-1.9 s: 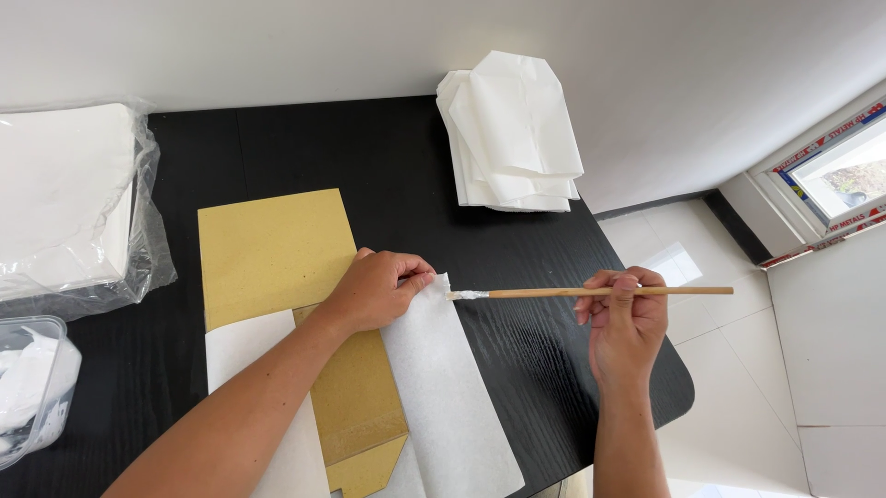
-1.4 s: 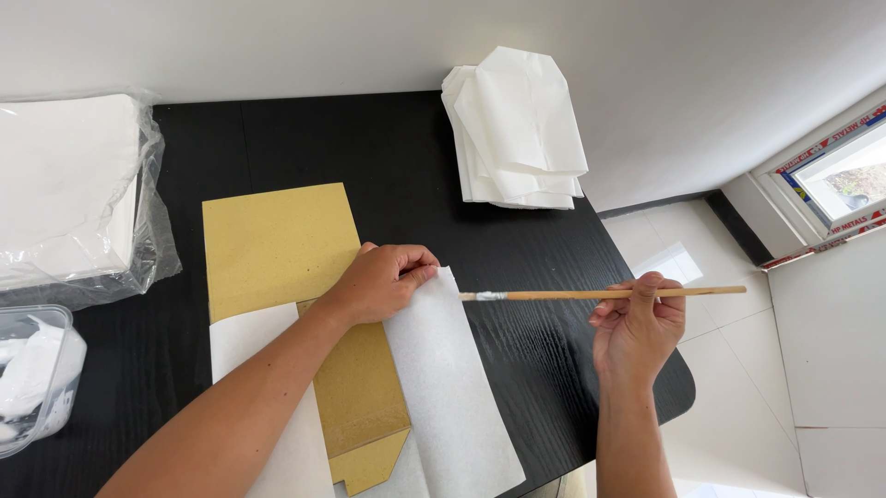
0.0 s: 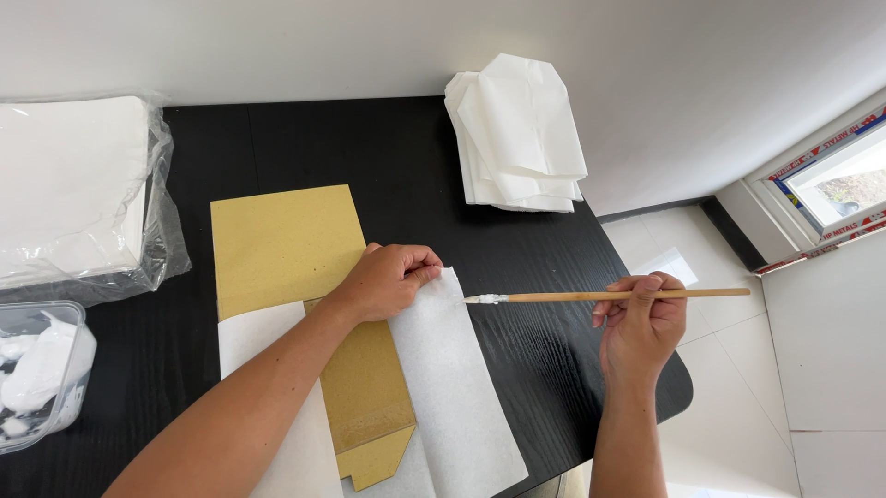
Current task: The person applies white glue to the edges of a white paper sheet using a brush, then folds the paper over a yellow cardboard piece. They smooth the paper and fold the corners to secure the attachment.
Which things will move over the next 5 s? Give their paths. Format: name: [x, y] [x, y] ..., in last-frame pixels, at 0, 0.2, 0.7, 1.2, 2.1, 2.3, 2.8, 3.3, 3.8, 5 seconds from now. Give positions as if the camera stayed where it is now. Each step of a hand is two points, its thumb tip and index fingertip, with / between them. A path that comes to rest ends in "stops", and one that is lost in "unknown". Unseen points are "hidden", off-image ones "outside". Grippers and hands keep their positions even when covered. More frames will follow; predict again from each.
wooden glue brush: [604, 295] [595, 295] [599, 300] [593, 279] [586, 289] [587, 277] [585, 287] [589, 301] [625, 382] [617, 442]
left hand: [439, 267]/[442, 281] [439, 267]/[442, 281] [438, 268]/[441, 283] [440, 270]/[443, 282] [439, 271]/[445, 278] [437, 271]/[443, 279] [438, 267]/[444, 277] [438, 268]/[442, 279] [442, 303]/[450, 268] [442, 296]/[448, 280]
right hand: [661, 279]/[647, 280] [652, 278]/[641, 276] [652, 281]/[640, 275] [647, 269]/[635, 266] [639, 271]/[627, 270] [647, 266]/[631, 264] [634, 266]/[621, 270] [635, 277]/[623, 279] [601, 376]/[605, 371] [572, 424]/[575, 416]

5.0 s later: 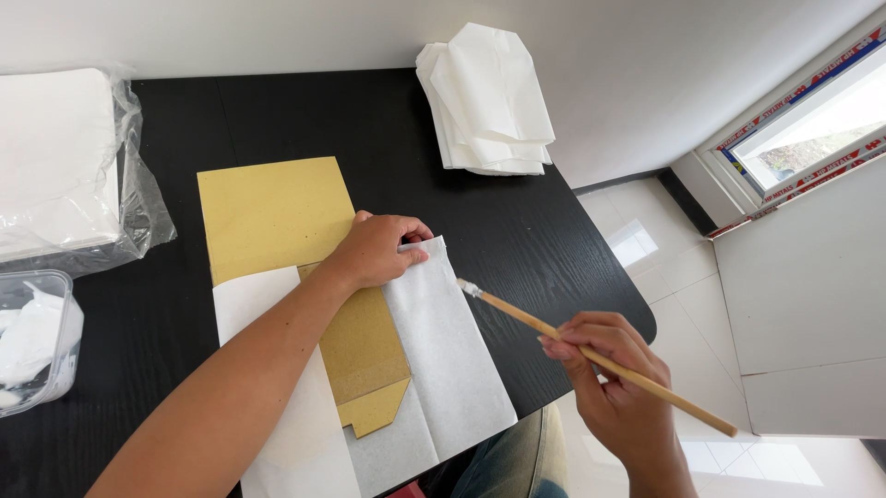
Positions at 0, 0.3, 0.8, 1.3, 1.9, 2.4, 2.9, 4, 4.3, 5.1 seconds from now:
wooden glue brush: [595, 357] [562, 337] [580, 370] [601, 414] [616, 403] [572, 401] [563, 426] [611, 480] [662, 402] [556, 319]
right hand: [556, 347]/[558, 340] [530, 334]/[527, 326] [544, 367]/[544, 355] [563, 405]/[563, 392] [608, 397]/[599, 389] [553, 396]/[555, 392] [552, 433]/[564, 433] outside/[636, 497] [611, 388]/[617, 375] [524, 314]/[523, 314]

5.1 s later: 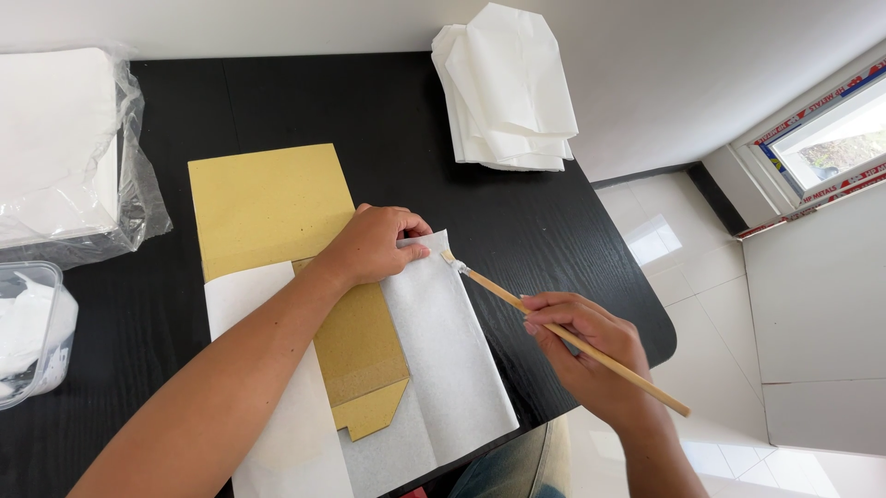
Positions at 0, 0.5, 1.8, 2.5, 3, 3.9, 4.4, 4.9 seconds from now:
wooden glue brush: [565, 335] [583, 330] [615, 406] [624, 433] [611, 450] [642, 462] [621, 489] [645, 490]
right hand: [530, 327]/[529, 327] [540, 318]/[536, 320] [563, 388]/[554, 384] [584, 420]/[575, 412] [610, 474]/[603, 464] [632, 477]/[637, 476] outside [629, 493]/outside

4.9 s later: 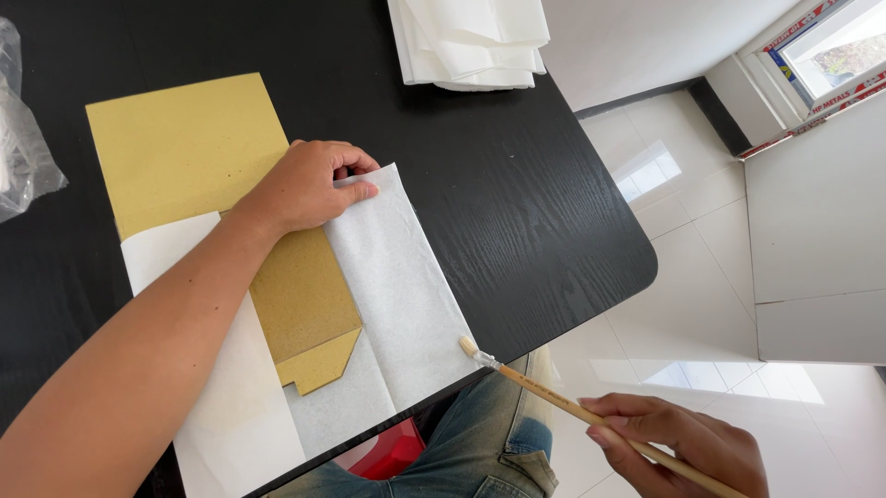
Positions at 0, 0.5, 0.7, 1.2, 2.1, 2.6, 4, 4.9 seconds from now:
wooden glue brush: [602, 423] [607, 422] [617, 434] [620, 426] [229, 203] outside outside outside
white paper sheet: [377, 304] [378, 304] [377, 305] [377, 305] [401, 300] [369, 268] [273, 337] [319, 298]
left hand: [374, 191]/[379, 181] [375, 192]/[378, 180] [375, 192]/[379, 180] [375, 192]/[379, 181] [376, 168]/[360, 177] [361, 173]/[363, 198] [240, 64]/[322, 126] [277, 324]/[206, 246]
right hand: [586, 428]/[614, 438] [595, 420]/[618, 430] [620, 435]/[646, 456] [605, 427]/[629, 429] [193, 225]/[199, 207] outside [374, 206]/[366, 155] [424, 113]/[375, 211]

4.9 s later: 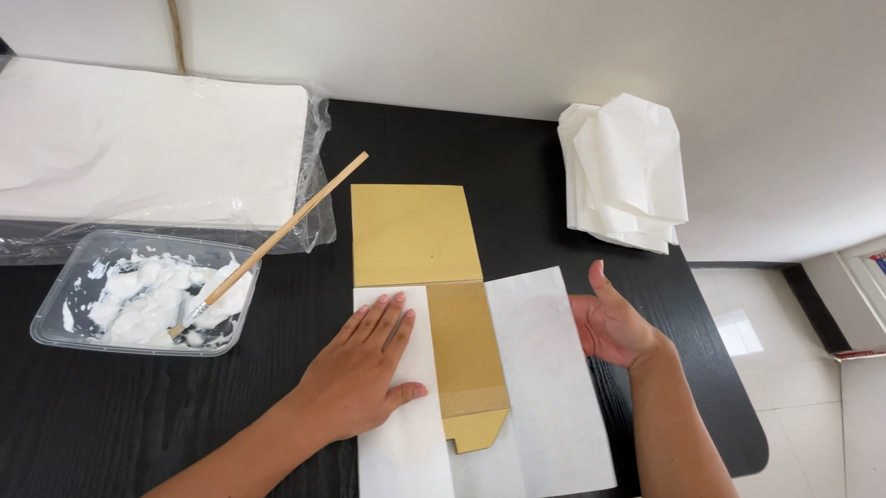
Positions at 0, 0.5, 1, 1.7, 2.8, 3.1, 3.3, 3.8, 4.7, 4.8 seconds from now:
white paper sheet: [509, 387] [507, 377] [438, 379] [439, 380] [432, 377] [430, 374] [433, 376] [440, 376] [434, 385] [434, 385]
left hand: [425, 388]/[411, 313] [423, 362]/[412, 301] [427, 358]/[411, 296] [416, 349]/[404, 293] [419, 350]/[401, 294] [419, 349]/[401, 293] [419, 350]/[402, 292] [420, 351]/[404, 293] [405, 340]/[403, 290] [405, 339]/[403, 289]
right hand: [597, 262]/[525, 319] [573, 264]/[504, 292] [565, 285]/[509, 289] [501, 331]/[502, 286] [452, 292]/[447, 255] [491, 350]/[488, 301] [470, 364]/[469, 309] [431, 356]/[434, 296] [355, 497]/[389, 398] [381, 463]/[380, 415]

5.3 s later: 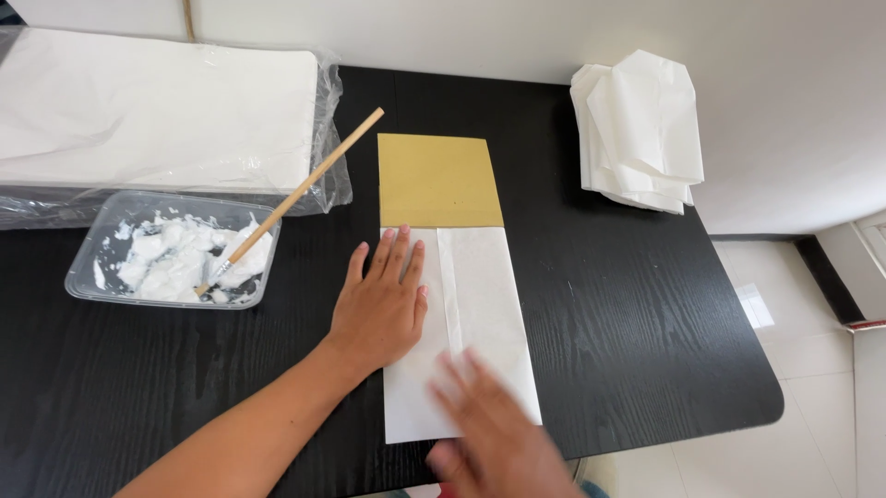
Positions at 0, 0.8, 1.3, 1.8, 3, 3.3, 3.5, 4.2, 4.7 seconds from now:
left hand: [423, 290]/[419, 245] [430, 295]/[454, 267] [445, 305]/[452, 269] [446, 309]/[452, 269] [381, 424]/[399, 354] [437, 444]/[424, 345] [428, 426]/[433, 346] [412, 383]/[434, 317] [431, 337]/[431, 318]
right hand: [426, 456]/[428, 390] outside/[379, 431] [382, 497]/[376, 455] [466, 470]/[467, 381] [545, 401]/[514, 361] [504, 431]/[492, 363] [500, 418]/[482, 356] [505, 366]/[480, 314] [473, 338]/[481, 295]

